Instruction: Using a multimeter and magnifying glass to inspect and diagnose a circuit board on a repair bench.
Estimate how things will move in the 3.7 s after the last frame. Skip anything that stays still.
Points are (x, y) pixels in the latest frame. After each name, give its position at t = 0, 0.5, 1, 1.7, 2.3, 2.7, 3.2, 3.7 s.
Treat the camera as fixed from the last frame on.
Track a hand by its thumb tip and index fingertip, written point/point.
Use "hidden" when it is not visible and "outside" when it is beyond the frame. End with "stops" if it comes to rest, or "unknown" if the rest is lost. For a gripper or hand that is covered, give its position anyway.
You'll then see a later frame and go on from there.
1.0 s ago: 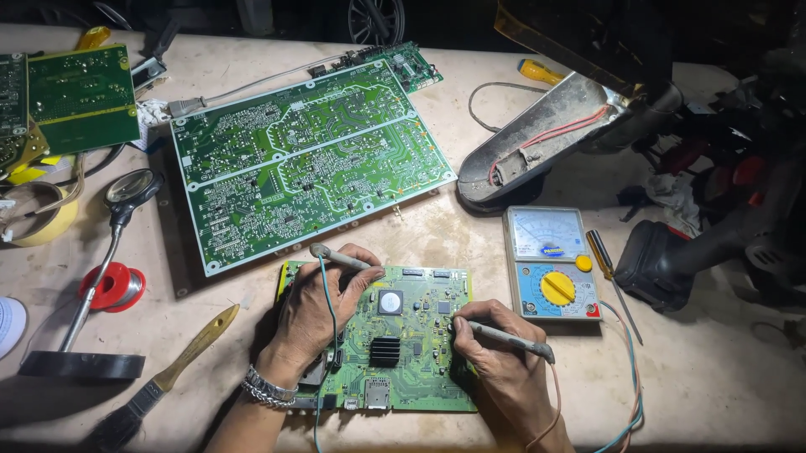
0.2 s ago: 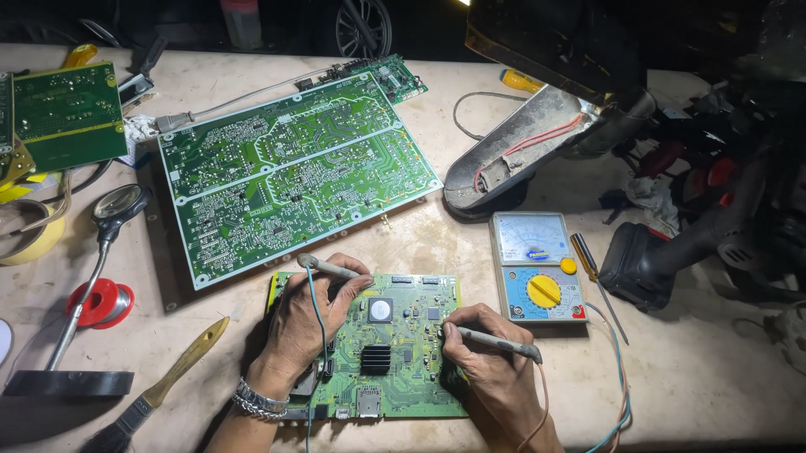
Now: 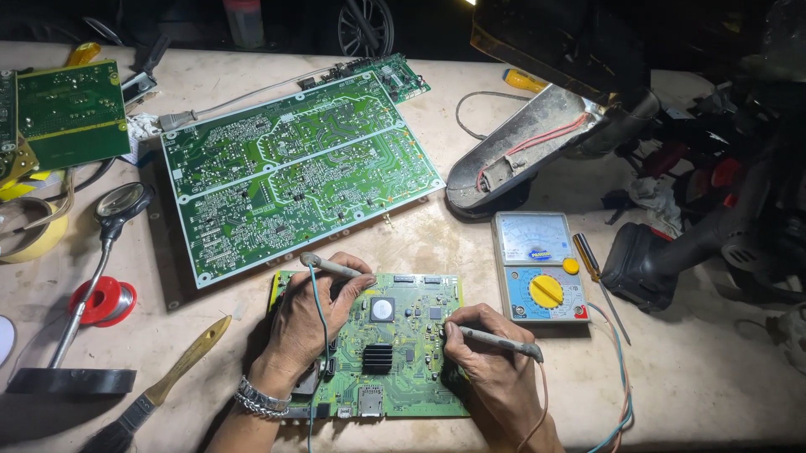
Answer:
grey multimeter probe with red lead: (499, 342) (479, 316) (475, 318) stops
right hand: (447, 328)/(448, 332) (429, 308)/(427, 305) stops

